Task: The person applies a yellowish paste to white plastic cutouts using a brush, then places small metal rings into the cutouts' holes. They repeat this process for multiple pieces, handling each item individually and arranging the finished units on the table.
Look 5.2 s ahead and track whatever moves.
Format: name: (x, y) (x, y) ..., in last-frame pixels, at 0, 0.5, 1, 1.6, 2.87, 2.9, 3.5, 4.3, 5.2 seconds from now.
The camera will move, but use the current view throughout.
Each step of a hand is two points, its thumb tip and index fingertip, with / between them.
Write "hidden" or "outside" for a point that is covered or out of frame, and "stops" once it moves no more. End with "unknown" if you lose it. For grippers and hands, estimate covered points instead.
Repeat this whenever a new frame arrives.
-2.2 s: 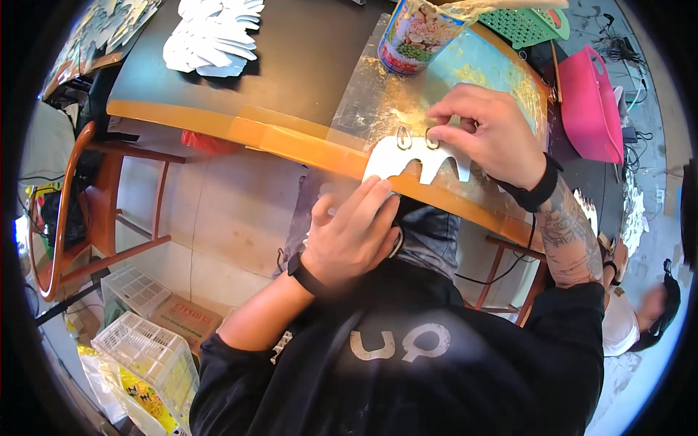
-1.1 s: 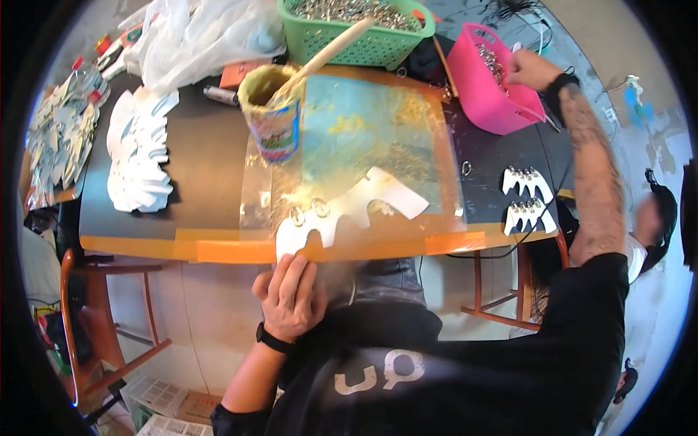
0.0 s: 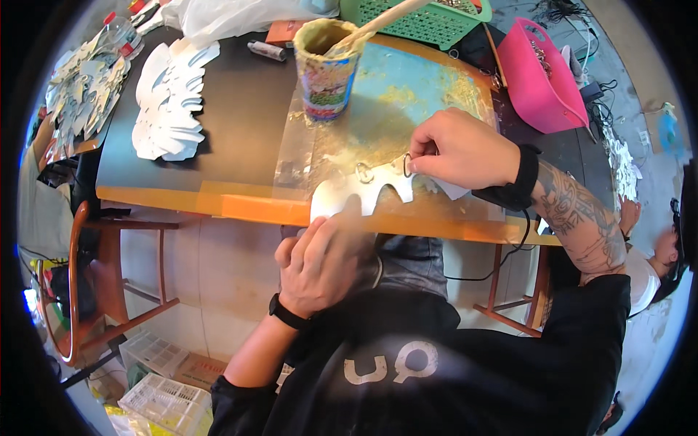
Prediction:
small oval metal ring: (408, 165) (389, 166) (392, 160) (396, 164) stops
small oval metal ring: hidden hidden hidden hidden (544, 44) (547, 45) (428, 156) (415, 151) (412, 150)
left hand: (346, 256)/(345, 232) (346, 259)/(344, 237) (354, 286)/(357, 272) (334, 270)/(325, 274) (333, 251)/(323, 242) (334, 252)/(324, 242) (328, 255)/(317, 250) (332, 255)/(320, 250) (314, 255)/(308, 254)
right hand: (417, 165)/(422, 160) (441, 186)/(409, 171) (436, 194)/(402, 172) (545, 107)/(548, 100) (547, 56)/(547, 57) (549, 54)/(550, 54) (438, 143)/(428, 142) (453, 177)/(425, 163) (482, 187)/(491, 185)

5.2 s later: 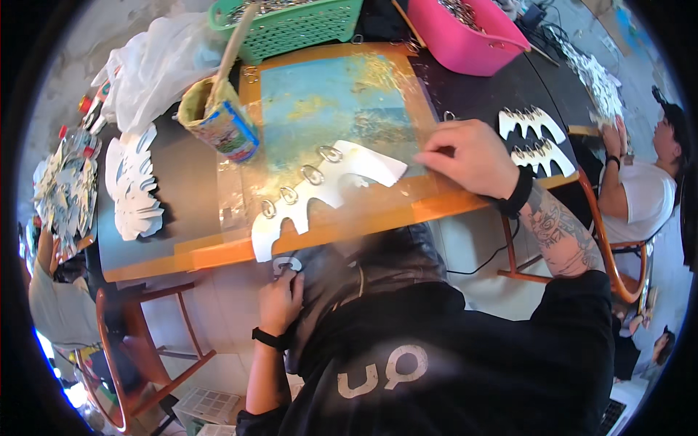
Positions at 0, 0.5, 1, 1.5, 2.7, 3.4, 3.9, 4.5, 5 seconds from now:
white notched plastic cutout: (317, 185) (315, 181) (281, 175) (500, 91) (528, 81) stops
white notched plastic cutout: hidden hidden hidden hidden hidden (122, 189) (56, 195) (345, 149) (326, 140)
small oval metal ring: (288, 195) (288, 195) (266, 196) hidden (518, 75) stops
small oval metal ring: (312, 174) (312, 174) (271, 173) hidden (524, 74) stops
small oval metal ring: (329, 154) (329, 154) (276, 135) hidden (529, 73) stops
left hand: (300, 276)/(296, 277) (315, 270)/(305, 273) (309, 279)/(302, 281) (323, 271)/(314, 273) (160, 272)/(156, 273) (140, 202)/(141, 202) unknown
right hand: (424, 159)/(435, 153) (376, 152)/(378, 137) (343, 115)/(324, 98) (544, 68)/(539, 61) (406, 283)/(402, 267) (402, 267)/(395, 253) (399, 266)/(391, 252) (410, 275)/(401, 261) (420, 276)/(413, 264)

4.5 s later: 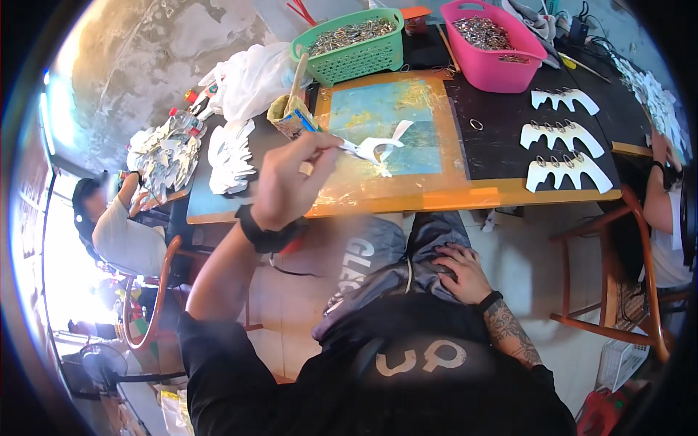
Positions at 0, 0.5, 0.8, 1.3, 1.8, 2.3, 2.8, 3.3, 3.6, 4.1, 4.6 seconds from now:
white notched plastic cutout: (371, 145) (365, 140) (357, 175) (369, 156) stops
wooden-handled brush: (297, 84) (297, 84) (297, 84) (297, 84) (298, 87) (291, 62) (314, 17) (305, 31) (292, 79) (292, 80) (299, 53)
colorful printed paste cup: (294, 118) (294, 118) (294, 118) (294, 118) (294, 118) (327, 114) (309, 109) (294, 117) (290, 116) (291, 111) (290, 106)
left hand: (333, 154)/(336, 144) (322, 168)/(320, 162) (310, 205)/(309, 198) (289, 200)/(294, 170) (280, 161)/(279, 160) (332, 147)/(307, 113) (312, 132)/(297, 104) (296, 133)/(282, 100) (298, 132)/(279, 102) stops
right hand: (442, 279)/(436, 264) (447, 279)/(443, 266) (414, 192)/(392, 153) (402, 120)/(398, 107) (320, 63)/(323, 65) (307, 46)/(301, 48) outside (322, 9)/(315, 11) (289, 84)/(290, 69) (291, 84)/(288, 71) (316, 52)/(301, 41)

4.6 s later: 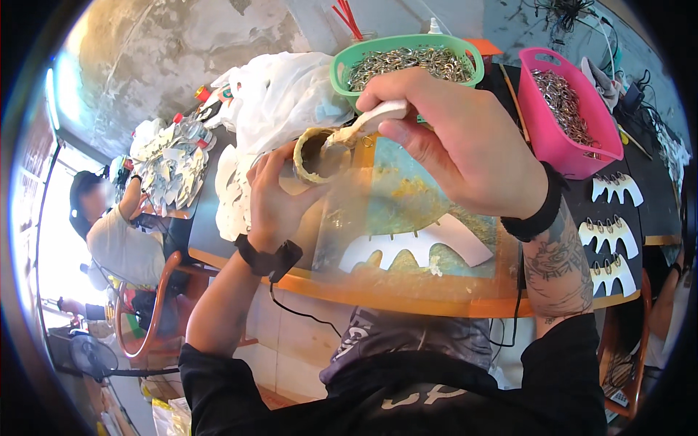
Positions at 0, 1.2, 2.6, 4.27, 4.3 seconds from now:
wooden-handled brush: (366, 121) (448, 36) (375, 231) (368, 236) (363, 241)
left hand: (325, 187)/(300, 148) (343, 192)/(325, 151) (418, 317)/(408, 274) stops
right hand: (393, 124)/(372, 97) (552, 16)/outside (411, 221)/(417, 213) (391, 232)/(396, 223) (386, 235)/(392, 226)

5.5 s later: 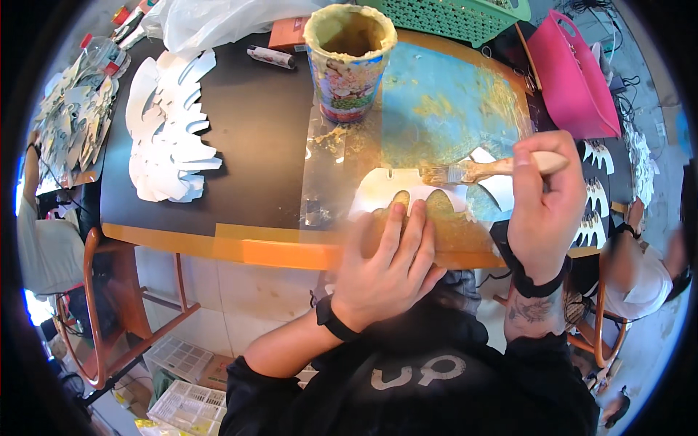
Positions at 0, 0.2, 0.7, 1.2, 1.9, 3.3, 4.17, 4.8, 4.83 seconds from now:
wooden-handled brush: (493, 169) (454, 176) (514, 181) (504, 177) (575, 128) (644, 126) (474, 185) (536, 187) (520, 191)
left hand: (435, 266)/(421, 223) (436, 264)/(423, 222) (432, 268)/(417, 231) (430, 267)/(413, 231) (428, 273)/(413, 239) (428, 270)/(420, 232) (426, 267)/(417, 229) stops
right hand: (516, 152)/(518, 146) (479, 170)/(481, 163) (541, 172)/(540, 166) (533, 175)/(535, 169) (618, 133)/(611, 115) unknown

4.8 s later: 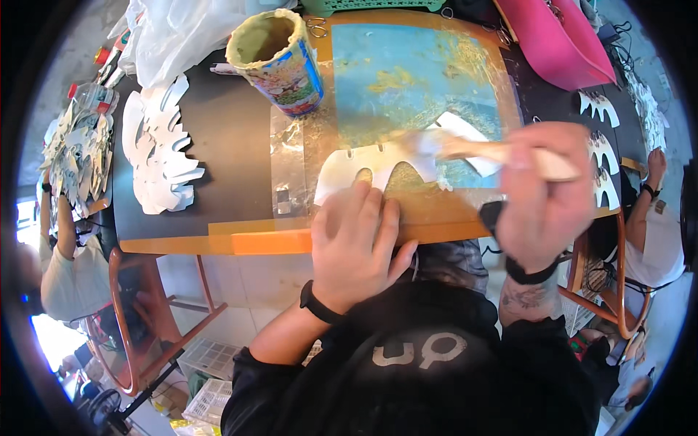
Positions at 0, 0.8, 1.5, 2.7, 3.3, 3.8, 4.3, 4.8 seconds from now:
wooden-handled brush: (483, 150) (476, 147) (546, 79) outside (524, 115) (493, 119) (489, 120) (514, 112)
left hand: (406, 240)/(389, 202) (404, 232)/(390, 196) (408, 218)/(396, 190) (394, 223)/(399, 198) (459, 241)/(458, 212) (475, 226)/(462, 180) (485, 235)/(470, 182) (486, 233)/(468, 186)
right hand: (506, 136)/(509, 131) (513, 129)/(511, 122) (576, 73)/(567, 63) outside (556, 93)/(546, 86) (514, 103)/(514, 99) (519, 112)/(519, 108) (526, 109)/(526, 102)

